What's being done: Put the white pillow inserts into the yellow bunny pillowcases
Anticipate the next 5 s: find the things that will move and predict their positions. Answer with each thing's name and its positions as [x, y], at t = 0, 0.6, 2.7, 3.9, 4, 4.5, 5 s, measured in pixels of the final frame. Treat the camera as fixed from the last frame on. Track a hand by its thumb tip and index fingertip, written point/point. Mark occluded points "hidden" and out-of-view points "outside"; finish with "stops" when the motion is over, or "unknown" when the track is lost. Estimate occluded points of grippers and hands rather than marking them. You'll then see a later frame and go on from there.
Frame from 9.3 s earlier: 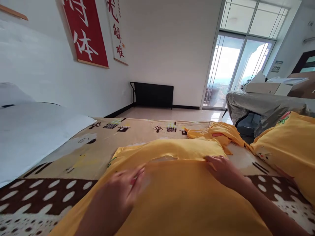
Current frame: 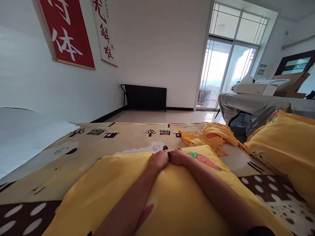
yellow bunny pillowcase with pillow insert: [165, 200] [163, 200] [163, 195] [155, 194] [151, 194] [155, 199] [154, 206]
left hand: [171, 156]/[167, 156] [164, 156]/[161, 158] [166, 156]/[165, 159] [108, 159]/[108, 156] [132, 162]/[136, 154] [154, 174]/[156, 164] [97, 199]/[107, 185]

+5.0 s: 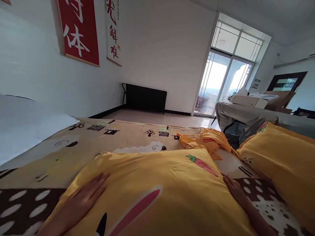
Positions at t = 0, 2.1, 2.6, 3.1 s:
yellow bunny pillowcase with pillow insert: [153, 200] [161, 189] [156, 191] [160, 193]
left hand: [100, 190]/[109, 178] [159, 153]/[158, 155] [102, 166]/[107, 164] unknown
right hand: [224, 177]/[220, 174] [180, 153]/[178, 156] [205, 154]/[203, 153] [210, 149]/[209, 147]

